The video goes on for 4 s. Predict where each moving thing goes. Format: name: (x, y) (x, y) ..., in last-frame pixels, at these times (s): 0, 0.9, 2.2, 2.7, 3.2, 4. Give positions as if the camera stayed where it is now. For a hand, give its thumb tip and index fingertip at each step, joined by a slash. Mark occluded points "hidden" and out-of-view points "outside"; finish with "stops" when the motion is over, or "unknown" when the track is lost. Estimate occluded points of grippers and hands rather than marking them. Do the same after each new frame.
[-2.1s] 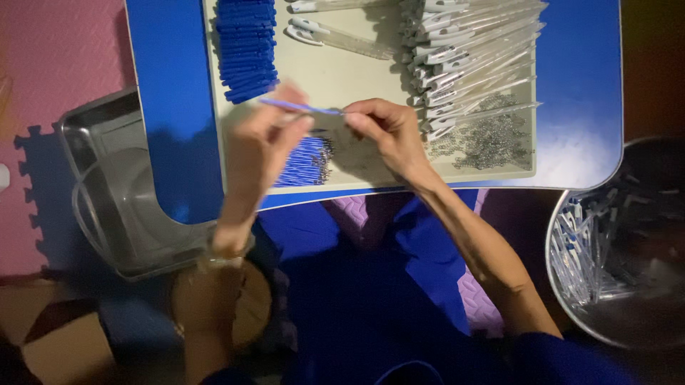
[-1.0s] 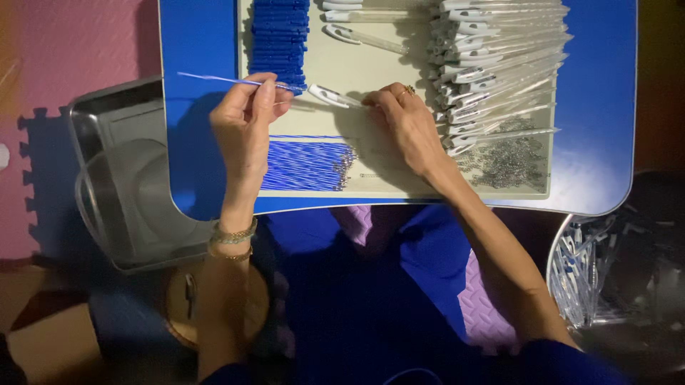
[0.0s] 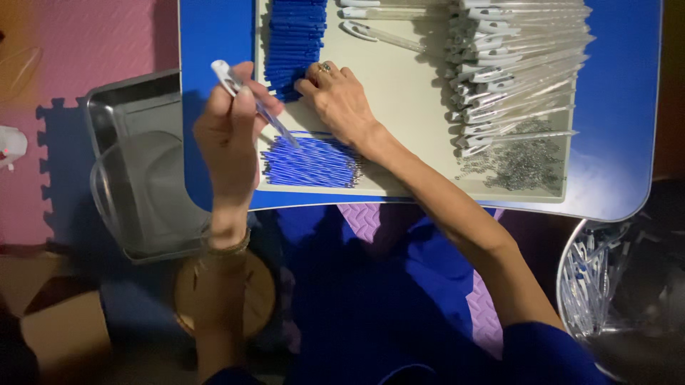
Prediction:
clear pen barrel with white clip: (255, 105) (321, 117) (358, 144) (366, 142) (378, 136) (604, 230)
blue plastic pen plunger: hidden (344, 112) (406, 108) (409, 112) (393, 117) hidden
left hand: (246, 93)/(266, 107) (338, 122)/(336, 112) (366, 151)/(375, 122) (370, 146)/(381, 123) (383, 143)/(387, 117) (374, 134)/(380, 111)
right hand: (314, 95)/(301, 84) (345, 105)/(339, 93) (411, 106)/(410, 93) (405, 111)/(408, 106) (399, 123)/(400, 108) (660, 215)/(649, 213)

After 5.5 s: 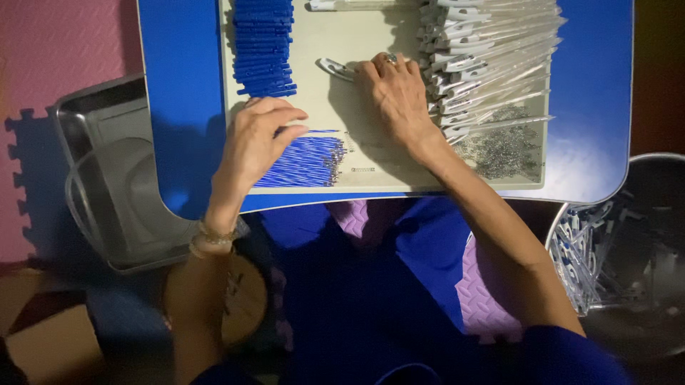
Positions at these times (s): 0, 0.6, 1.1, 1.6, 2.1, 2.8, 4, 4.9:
clear pen barrel with white clip: (362, 77) (370, 84) (370, 84) (370, 84) (370, 84) (370, 84) (314, 109) (260, 97)
thin blue ink refill: hidden hidden (295, 131) (298, 133) (299, 136) (310, 104) (250, 70) hidden
left hand: (304, 129)/(303, 114) (308, 135)/(310, 128) (309, 130)/(315, 127) (317, 133)/(324, 128) (322, 138)/(329, 133) (342, 118)/(345, 103) (290, 93)/(288, 57) (279, 103)/(272, 70)
right hand: (385, 96)/(366, 64) (369, 143)/(368, 138) (374, 140)/(363, 134) (374, 140)/(363, 128) (367, 139)/(359, 139) (346, 137)/(350, 131) (335, 122)/(329, 111) (341, 100)/(333, 85)

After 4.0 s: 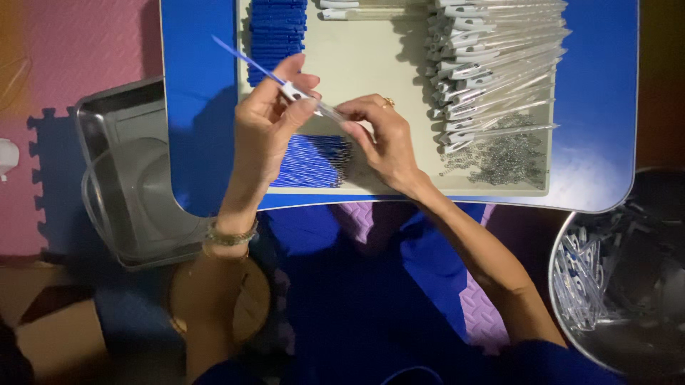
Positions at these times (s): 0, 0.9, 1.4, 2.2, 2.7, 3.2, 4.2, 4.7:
clear pen barrel with white clip: (324, 110) (274, 98) (322, 131) (326, 141) (331, 140) stops
blue plastic pen plunger: hidden (331, 91) (388, 89) (392, 110) (393, 112) (391, 117) (405, 115) (397, 120)
left hand: (302, 93)/(301, 60) (291, 103)/(286, 72) (345, 138)/(350, 105) (354, 146)/(366, 121) (359, 143)/(369, 116) (364, 143)/(374, 117) (356, 145)/(365, 119) (363, 148)/(369, 121)
right hand: (344, 123)/(339, 113) (350, 105)/(342, 90) (384, 95)/(390, 80) (398, 107)/(392, 89) (396, 109)/(394, 91) (388, 116)/(390, 104) (416, 109)/(417, 103) (404, 121)/(397, 106)

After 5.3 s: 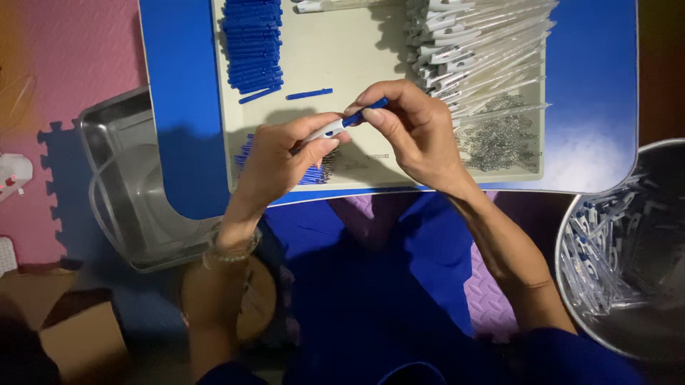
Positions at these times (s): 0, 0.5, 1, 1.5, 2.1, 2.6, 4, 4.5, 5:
clear pen barrel with white clip: (311, 137) (316, 138) (325, 128) (399, 146) (665, 205) hidden hidden hidden hidden
blue plastic pen plunger: (365, 112) (367, 114) (351, 112) (427, 130) hidden hidden hidden hidden hidden
thin blue ink refill: hidden hidden hidden hidden hidden (293, 134) (311, 144) (273, 113) (245, 110)
small metal spring: hidden hidden hidden hidden hidden hidden (339, 146) (316, 123) (293, 117)
left hand: (337, 141)/(343, 115) (338, 138)/(343, 116) (341, 131)/(344, 109) (394, 155)/(404, 141) (295, 109)/(294, 93) (302, 136)/(301, 130) (326, 143)/(332, 136) (303, 117)/(317, 107) (268, 112)/(280, 104)
right hand: (362, 110)/(355, 100) (361, 114)/(357, 100) (359, 127)/(352, 100) (411, 148)/(401, 121) (610, 212)/(650, 196) (382, 153)/(380, 149) (349, 147)/(346, 145) (323, 128)/(327, 123) outside

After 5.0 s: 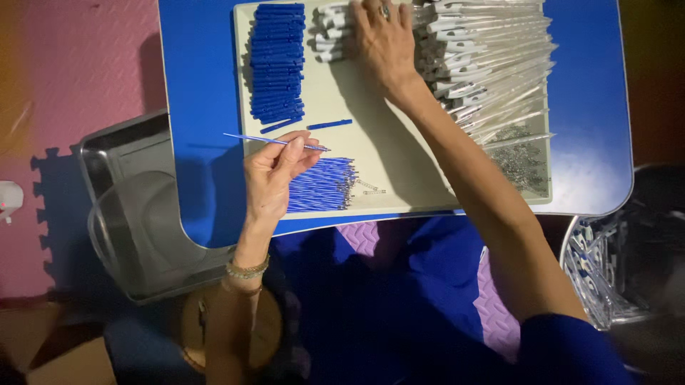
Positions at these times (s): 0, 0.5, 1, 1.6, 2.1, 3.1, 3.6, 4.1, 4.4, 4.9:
blue plastic pen plunger: (330, 124) (330, 124) (330, 124) (330, 124) (329, 123) (347, 146) (358, 157) (400, 123) (395, 132) (404, 136)
thin blue ink refill: (277, 142) (261, 141) (254, 140) (280, 139) (306, 149) hidden hidden hidden hidden hidden
small metal spring: (322, 149) (308, 144) (312, 140) hidden hidden hidden hidden hidden hidden hidden
clear pen barrel with white clip: hidden hidden (356, 140) (350, 146) (297, 144) (301, 155) (333, 158) (350, 168) (356, 175) (358, 171)
bunch of clear pen barrels: (362, 37) (356, 71) (355, 80) stops
left hand: (300, 144)/(309, 136) (285, 139)/(294, 132) (289, 133)/(295, 123) (311, 137)/(311, 122) (280, 130)/(280, 104) (331, 148)/(328, 141) (354, 158)/(353, 129) (371, 175)/(375, 140) (375, 183)/(381, 148) (380, 177)/(388, 152)
right hand: (376, 32)/outside (367, 92)/(342, 74) (345, 141)/(337, 127) (337, 151)/(330, 140) (340, 134)/(337, 119) (363, 153)/(361, 140) (371, 173)/(366, 156) (405, 132)/(413, 97) (399, 140)/(400, 115) (404, 138)/(407, 127)

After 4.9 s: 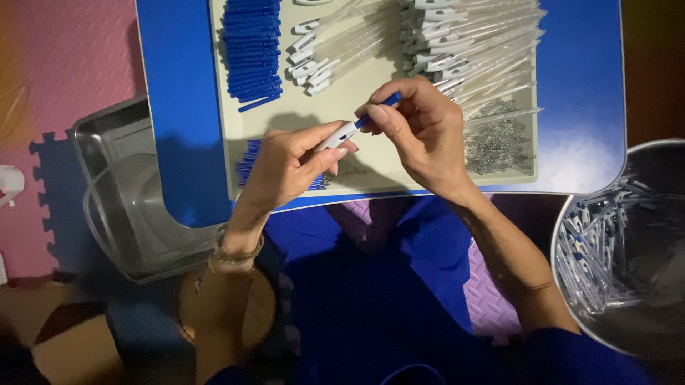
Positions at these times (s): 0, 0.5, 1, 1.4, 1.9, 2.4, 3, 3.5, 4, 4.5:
blue plastic pen plunger: (378, 110) (377, 113) (381, 125) (375, 130) (375, 133) (404, 133) (399, 128) (423, 107) (400, 125) (387, 133)
thin blue ink refill: hidden hidden hidden hidden hidden (370, 148) (360, 149) (347, 144) (355, 145) hidden
clear pen barrel with white clip: (325, 145) (332, 142) (344, 145) (341, 148) (342, 150) (334, 168) (334, 163) stops
left hand: (348, 152)/(357, 126) (353, 146)/(360, 130) (364, 150)/(371, 135) (360, 154)/(367, 140) (362, 158)/(370, 145) (350, 172)/(360, 168) (352, 161)/(360, 150) (339, 160)/(348, 146) (355, 163)/(357, 142) (356, 163)/(362, 142)
right hand: (368, 109)/(372, 98) (378, 119)/(386, 93) (384, 119)/(380, 113) (375, 126)/(375, 123) (373, 128)/(375, 122) (448, 100)/(436, 108) (418, 101)/(417, 111) (432, 93)/(424, 89) (409, 109)/(409, 112) (389, 119)/(390, 113)

